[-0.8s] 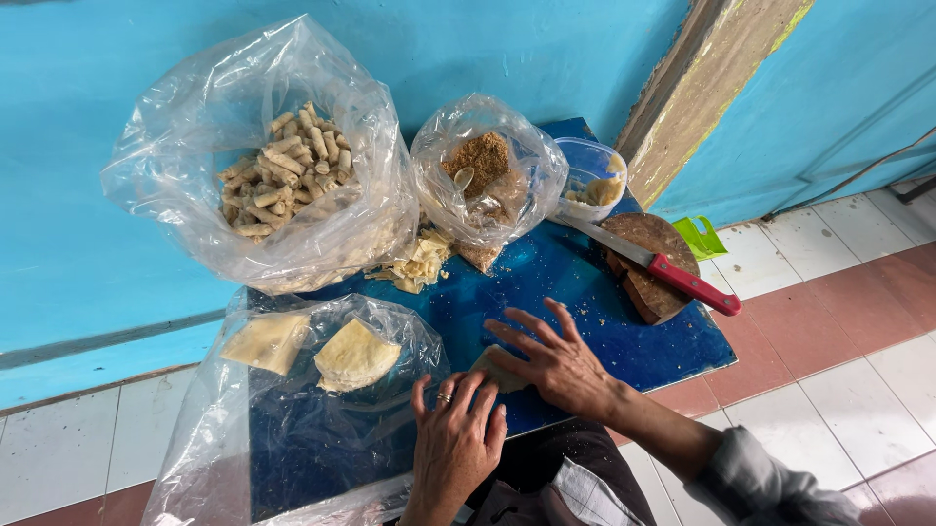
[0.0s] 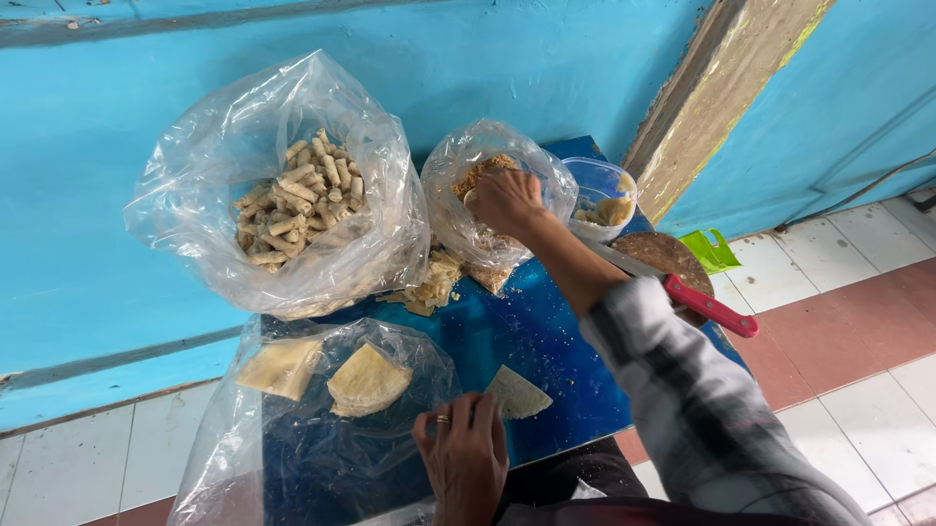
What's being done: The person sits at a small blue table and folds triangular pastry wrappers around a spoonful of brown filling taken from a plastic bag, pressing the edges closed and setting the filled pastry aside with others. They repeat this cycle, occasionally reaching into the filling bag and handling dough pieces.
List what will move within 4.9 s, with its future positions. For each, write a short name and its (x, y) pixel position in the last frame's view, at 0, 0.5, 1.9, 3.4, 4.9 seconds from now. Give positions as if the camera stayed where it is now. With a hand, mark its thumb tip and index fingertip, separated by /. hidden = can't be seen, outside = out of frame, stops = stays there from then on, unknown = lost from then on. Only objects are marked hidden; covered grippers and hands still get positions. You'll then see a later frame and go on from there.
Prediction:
small spoon: (472, 199) hidden hidden (516, 212) hidden
left hand: (496, 418)/(490, 401) (499, 403)/(490, 405) (491, 422)/(486, 420) (496, 433)/(490, 425) (500, 418)/(494, 394)
right hand: (474, 202)/(494, 207) (454, 203)/(476, 195) (485, 205)/(483, 215) (531, 217)/(532, 225) (568, 412)/(555, 398)

